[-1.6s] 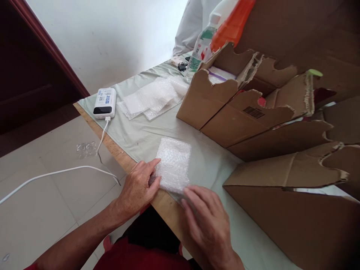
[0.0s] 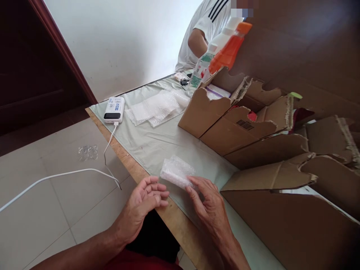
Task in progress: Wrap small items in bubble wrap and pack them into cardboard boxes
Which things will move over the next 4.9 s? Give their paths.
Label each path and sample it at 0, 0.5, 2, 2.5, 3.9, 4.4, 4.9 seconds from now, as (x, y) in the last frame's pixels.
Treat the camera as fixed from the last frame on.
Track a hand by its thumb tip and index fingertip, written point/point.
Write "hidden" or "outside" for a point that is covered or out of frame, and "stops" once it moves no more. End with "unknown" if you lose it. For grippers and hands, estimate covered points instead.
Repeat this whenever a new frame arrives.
bubble wrap sheet: (177, 173) (172, 194) hidden outside outside outside outside
left hand: (164, 192)/(160, 179) (172, 197)/(172, 177) (194, 209)/(195, 197) (197, 217)/(195, 205) (206, 229)/(207, 222) (203, 228)/(206, 218) (225, 219)/(227, 198)
right hand: (189, 186)/(184, 179) (186, 200)/(182, 193) unknown

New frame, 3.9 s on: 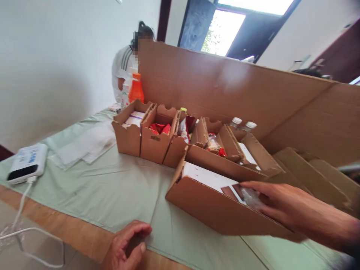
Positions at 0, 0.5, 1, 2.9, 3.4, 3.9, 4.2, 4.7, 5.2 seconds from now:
bubble wrap sheet: (251, 198) (249, 197) (246, 196) (229, 233) hidden hidden hidden hidden hidden
cardboard bin holding a white carton: (225, 197) (225, 197) (225, 197) (183, 216) outside (321, 239) (296, 205) (284, 187) (288, 188)
left hand: (143, 239)/(149, 230) (144, 240)/(151, 227) (149, 219)/(152, 199) (154, 231)/(145, 203) (207, 258)/(216, 226) (202, 262)/(216, 249) (201, 262)/(217, 252) stops

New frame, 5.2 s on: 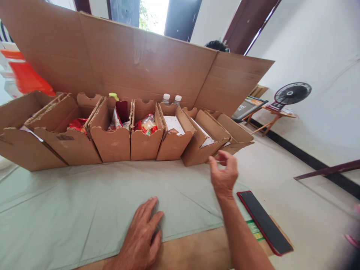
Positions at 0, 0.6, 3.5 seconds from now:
cardboard bin holding a white carton: (202, 140) (202, 138) (94, 124)
cardboard bin holding a white carton: (174, 132) (174, 132) (152, 159)
left hand: (151, 230)/(163, 215) (151, 228)/(163, 214) (116, 191)/(107, 170)
right hand: (210, 154)/(217, 149) (217, 145)/(217, 145) (133, 190)/(119, 155)

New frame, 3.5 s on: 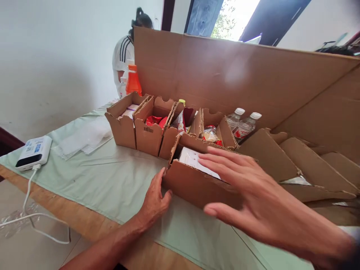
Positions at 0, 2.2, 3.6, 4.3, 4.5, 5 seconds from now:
cardboard bin holding a white carton: (208, 176) (217, 180) (217, 180) (217, 180) (217, 180) (226, 188)
bubble wrap sheet: (82, 138) (91, 130) (135, 215) (182, 231) (190, 237) (190, 237)
left hand: (168, 191)/(165, 168) (79, 136)/(75, 134) (97, 169)/(101, 164) (131, 197)/(137, 184) (154, 191)/(158, 172) (182, 197)/(184, 176)

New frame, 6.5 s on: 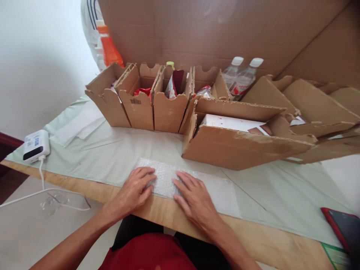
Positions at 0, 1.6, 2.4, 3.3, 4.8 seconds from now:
bubble wrap sheet: (183, 184) (167, 197) (168, 164) (167, 168) (167, 171)
left hand: (150, 184)/(159, 178) (137, 194)/(157, 191) (155, 179)/(158, 160) (154, 183)/(159, 175) (152, 178)/(151, 166)
right hand: (180, 193)/(173, 182) (184, 230)/(175, 222) (180, 194)/(170, 187) (176, 193)/(170, 187) (174, 180)/(170, 172)

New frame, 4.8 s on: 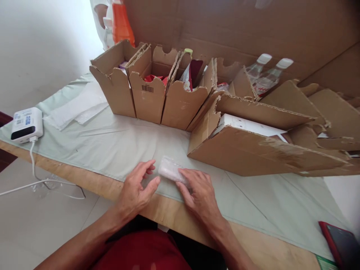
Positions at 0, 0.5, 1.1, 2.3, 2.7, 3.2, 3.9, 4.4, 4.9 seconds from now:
cardboard bin holding a white carton: (256, 139) (256, 139) (256, 139) (256, 139) (256, 139) (274, 163) (273, 171) (256, 163) (268, 142)
bubble wrap sheet: (173, 170) (173, 190) (234, 232) (223, 115) (221, 120) (216, 136) (222, 154) (229, 170) (252, 147)
left hand: (157, 177)/(157, 163) (166, 191)/(169, 170) (193, 210)/(204, 171) (182, 166)/(188, 163) (189, 162)/(195, 144) (211, 177)/(209, 147) (218, 205)/(214, 163) (222, 240)/(233, 197) (251, 215)/(253, 175)
right hand: (180, 180)/(177, 171) (183, 199)/(182, 181) (255, 227)/(248, 210) (224, 115)/(225, 116) outside/(349, 164) (294, 196)/(295, 193) (347, 205)/(318, 180) (316, 160)/(294, 143) (326, 167)/(275, 150)

